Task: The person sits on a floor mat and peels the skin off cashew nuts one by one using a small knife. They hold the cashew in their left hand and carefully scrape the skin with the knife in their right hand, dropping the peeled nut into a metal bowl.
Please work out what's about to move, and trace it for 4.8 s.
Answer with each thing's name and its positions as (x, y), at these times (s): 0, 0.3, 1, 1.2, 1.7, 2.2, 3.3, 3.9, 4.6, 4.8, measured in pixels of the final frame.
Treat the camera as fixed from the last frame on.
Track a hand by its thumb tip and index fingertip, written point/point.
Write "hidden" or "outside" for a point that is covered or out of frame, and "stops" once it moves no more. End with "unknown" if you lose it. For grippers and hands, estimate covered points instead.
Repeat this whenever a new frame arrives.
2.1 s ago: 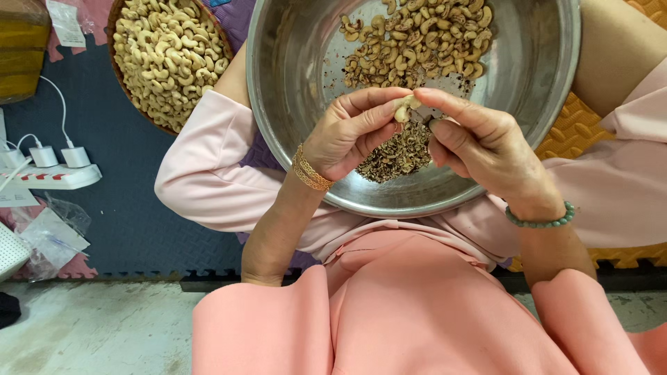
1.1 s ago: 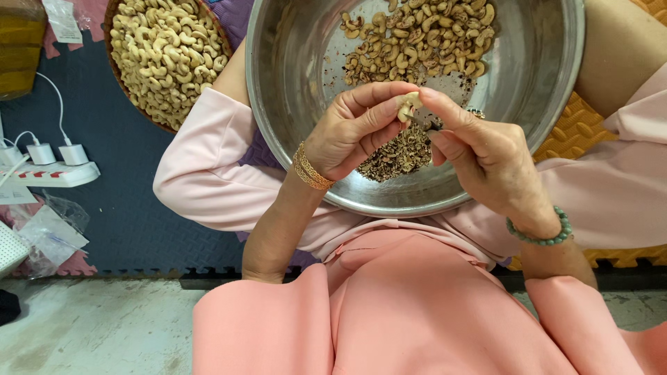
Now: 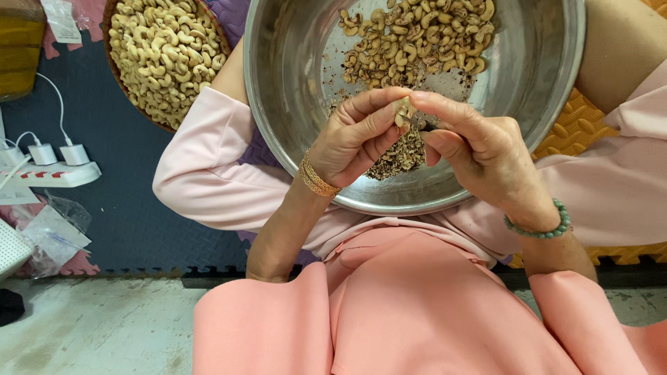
small black-handled knife: (426, 124) (423, 122) (429, 117) (430, 117) (436, 141) (418, 130) (411, 114) (451, 95) (447, 108) (427, 114)
cashew nut: (403, 112) (401, 115) (396, 103) (398, 105) (396, 113) (399, 102) (395, 91) (399, 96) (400, 111) (391, 112)
left hand: (390, 116)/(402, 91) (389, 117)/(399, 93) (381, 114)/(394, 88) (384, 112)/(396, 89) (383, 116)/(398, 95) (387, 114)/(400, 86) (384, 105)/(389, 81) (392, 107)/(397, 81) (387, 121)/(400, 93) (375, 120)/(390, 94)
right hand: (433, 137)/(419, 101) (430, 132)/(416, 104) (440, 127)/(418, 99) (437, 126)/(414, 103) (446, 144)/(419, 130) (436, 131)/(412, 110) (434, 117)/(407, 100) (422, 106)/(428, 68) (408, 107)/(421, 81) (402, 110)/(407, 91)

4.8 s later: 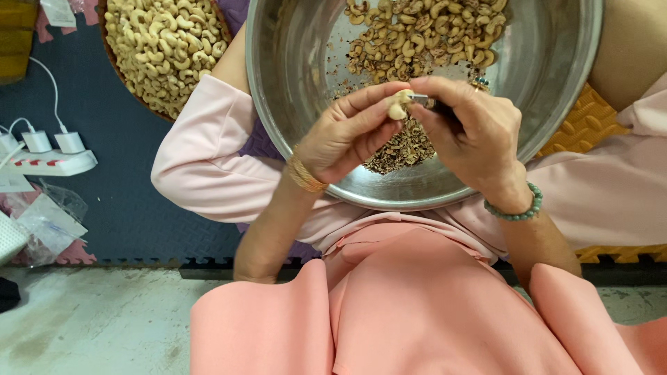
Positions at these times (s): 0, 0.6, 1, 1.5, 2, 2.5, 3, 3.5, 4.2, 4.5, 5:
small black-handled knife: (439, 107) (454, 106) (453, 108) (457, 95) (435, 106) (439, 103) (438, 102) (438, 101) (441, 95) (461, 94) (429, 108)
cashew nut: hidden hidden hidden (373, 33) (410, 90) (420, 93) (417, 95) (418, 93) (422, 93) (412, 87) (413, 88)
left hand: (384, 113)/(400, 85) (166, 52)/(164, 46) (347, 22)/(358, 27) (368, 37)/(371, 24) (401, 93)/(408, 74) (418, 109)/(419, 77) (417, 110)/(415, 82) (418, 107)/(414, 80) (419, 111)/(417, 80) (402, 98)/(412, 71) (402, 94)/(410, 70)
right hand: (412, 103)/(419, 82) (431, 107)/(444, 117) (433, 108)/(438, 116) (459, 100)/(449, 76) (437, 117)/(426, 83) (443, 109)/(430, 78) (439, 109)/(427, 82) (439, 108)/(428, 80) (445, 90)/(435, 71) (465, 100)/(452, 77) (444, 118)/(428, 96)

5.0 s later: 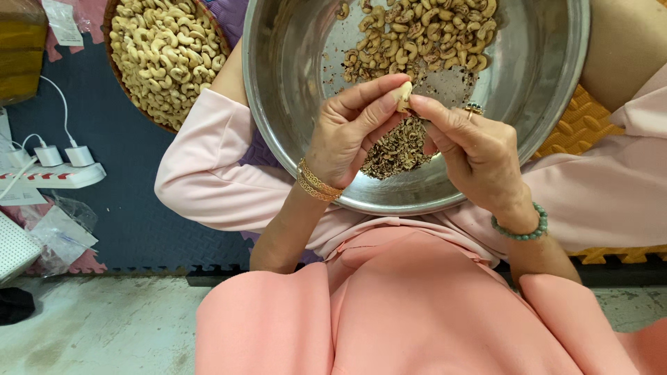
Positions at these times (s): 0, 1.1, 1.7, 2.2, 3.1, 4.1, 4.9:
small black-handled knife: (419, 116) (433, 105) (419, 112) (425, 114) (437, 119) (419, 126) (424, 121)
cashew nut: (403, 96) (409, 98) (401, 92) (402, 91) (370, 96) (391, 102) (394, 97)
left hand: (393, 103)/(400, 78) (398, 105)/(409, 76) (397, 102)/(396, 75) (397, 103)/(392, 77) (362, 98)/(378, 69) (375, 105)/(387, 85) (378, 102)/(388, 80)
right hand: (434, 125)/(417, 104) (438, 108)/(427, 94) (428, 124)/(421, 96) (441, 118)/(421, 96) (442, 129)/(430, 95) (427, 126)/(405, 91) (431, 121)/(411, 87)

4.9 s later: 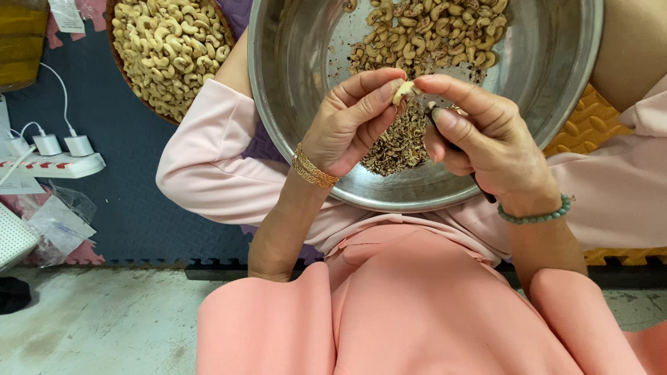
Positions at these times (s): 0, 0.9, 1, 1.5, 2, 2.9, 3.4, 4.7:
small black-handled knife: (434, 116) (427, 117) (425, 115) (423, 109) (428, 111) (427, 118) (436, 115) (484, 119)
cashew nut: (403, 91) (409, 95) (409, 92) (407, 87) (408, 88) (408, 103) (404, 88) hidden
left hand: (388, 95)/(398, 73) (393, 98)/(405, 78) (395, 95)/(406, 75) (393, 93)/(406, 72) (393, 96)/(403, 72) (395, 104)/(410, 85) (389, 91)/(400, 71) (407, 50)/(413, 43)
right hand: (441, 115)/(422, 80) (435, 124)/(423, 85) (428, 122)/(426, 78) (427, 116)/(427, 73) (432, 118)/(421, 73) (437, 120)/(424, 98) (440, 120)/(433, 97) (458, 116)/(476, 135)

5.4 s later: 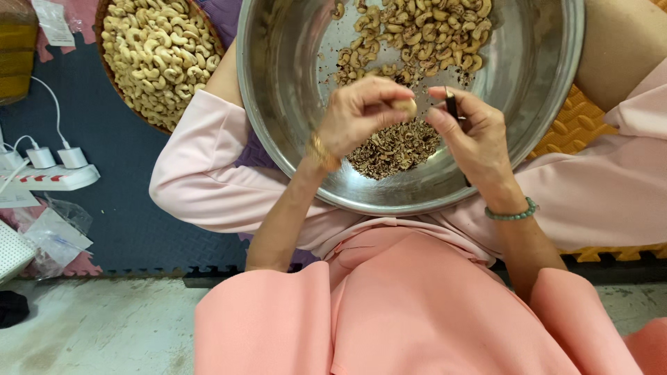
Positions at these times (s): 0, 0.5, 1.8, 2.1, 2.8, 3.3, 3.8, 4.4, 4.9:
small black-handled knife: (451, 106) (444, 129) hidden (423, 138) (430, 134) hidden hidden hidden (423, 143)
cashew nut: (405, 106) (402, 130) (402, 123) (400, 126) (397, 128) (393, 126) (387, 126) (392, 131) (395, 141)
left hand: (407, 112)/(414, 99) (396, 133)/(399, 112) (398, 142)/(395, 106) (396, 144)/(395, 109) (400, 143)/(398, 109) (379, 126)/(388, 105) (377, 129)/(385, 107) (380, 133)/(387, 114) (388, 139)/(395, 120)
right hand: (433, 109)/(429, 92) (446, 138)/(427, 105) (428, 143)/(412, 123) (428, 141)/(412, 120) (434, 143)/(416, 122) (427, 142)/(408, 120) (424, 143)/(404, 124) (425, 140)/(406, 127) (424, 145)/(405, 133)

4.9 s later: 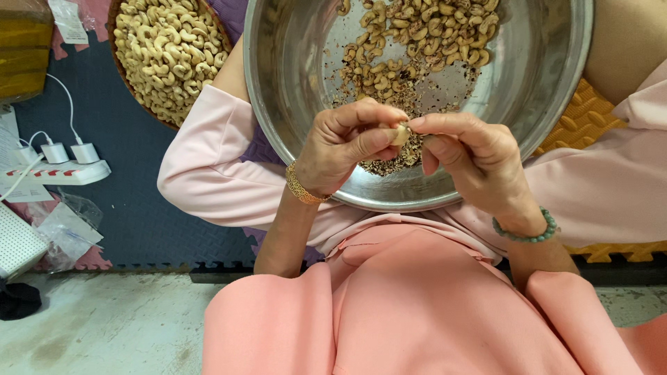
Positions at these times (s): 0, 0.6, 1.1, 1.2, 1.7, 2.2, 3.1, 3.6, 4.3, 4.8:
small black-handled knife: (427, 136) (423, 138) (425, 131) (425, 129) (421, 117) (426, 118) (429, 121) (440, 116) (422, 128) (431, 135)
cashew nut: (399, 134) (392, 115) (392, 117) (392, 116) (405, 118) (342, 90) hidden hidden hidden hidden
cashew nut: hidden hidden hidden hidden hidden hidden hidden (378, 51) (411, 104) (410, 110)
left hand: (392, 133)/(399, 113) (384, 117)/(393, 89) (391, 128)/(390, 94) (389, 128)/(386, 103) (400, 130)/(404, 124) (332, 95)/(344, 67) (296, 28)/(301, 21) (376, 53)/(380, 41) (395, 120)/(404, 85) (404, 127)/(409, 89)
right hand: (428, 138)/(409, 126) (425, 139)/(405, 117) (427, 135)/(409, 111) (426, 134)/(408, 111) (425, 121)/(411, 102) (434, 116)/(426, 79) (433, 124)/(419, 113) (443, 122)/(431, 101) (423, 136)/(407, 109) (438, 139)/(422, 116)

